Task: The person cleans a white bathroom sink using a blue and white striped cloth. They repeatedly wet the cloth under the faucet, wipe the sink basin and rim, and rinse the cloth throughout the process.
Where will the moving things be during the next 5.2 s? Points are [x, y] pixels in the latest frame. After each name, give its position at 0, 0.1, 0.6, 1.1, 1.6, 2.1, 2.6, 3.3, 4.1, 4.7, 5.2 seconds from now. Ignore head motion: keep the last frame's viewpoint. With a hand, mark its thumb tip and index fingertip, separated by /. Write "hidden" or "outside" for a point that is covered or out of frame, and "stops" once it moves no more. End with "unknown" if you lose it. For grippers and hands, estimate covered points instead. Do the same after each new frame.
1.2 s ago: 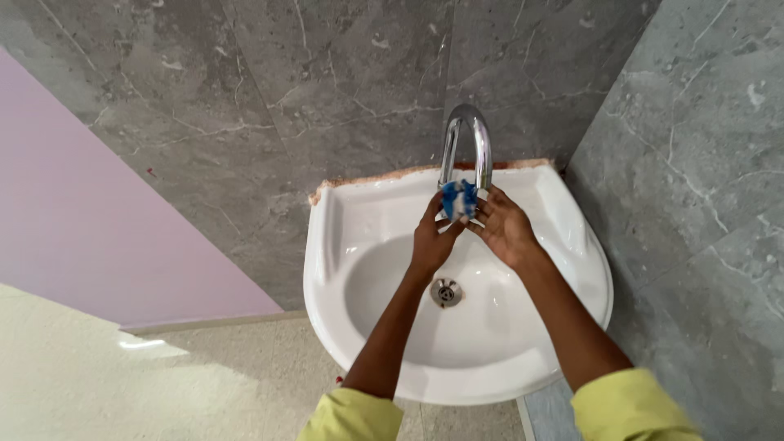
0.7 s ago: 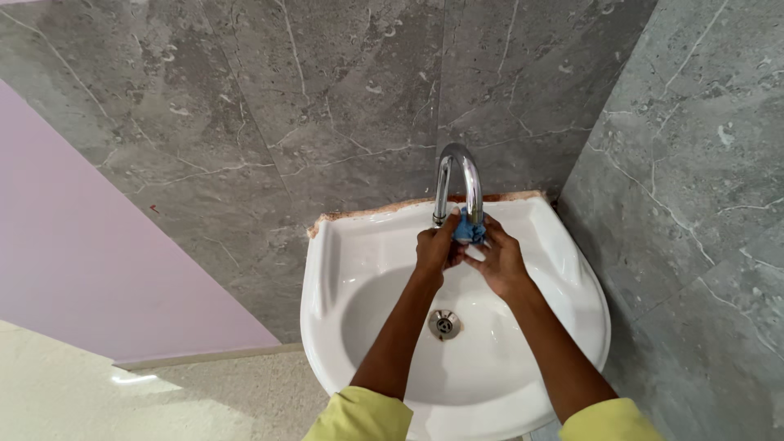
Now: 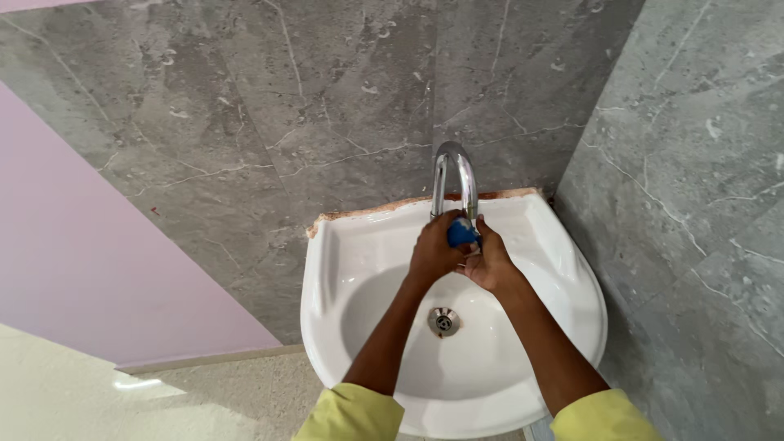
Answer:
blue and white striped cloth: [462, 233] [460, 230] [466, 241] [464, 238] [474, 256] [555, 307] [416, 362] [471, 279] [502, 302] [475, 312] [502, 302]
left hand: [474, 247]/[462, 212] [473, 242]/[456, 211] [451, 211]/[446, 234] [451, 230]/[443, 243] [442, 235]/[443, 229] [423, 267]/[426, 270] [383, 272]/[388, 279] [424, 295]/[416, 283] [444, 285]/[437, 282] [482, 307]/[470, 292] [474, 337]/[467, 319]
right hand: [481, 217]/[462, 234] [485, 217]/[467, 239] [486, 212]/[465, 221] [475, 213]/[462, 218] [471, 234]/[469, 231] [541, 291]/[537, 296] [394, 346]/[405, 355] [472, 272]/[472, 258] [500, 290]/[505, 290] [490, 276]/[489, 273] [516, 252]/[512, 249]

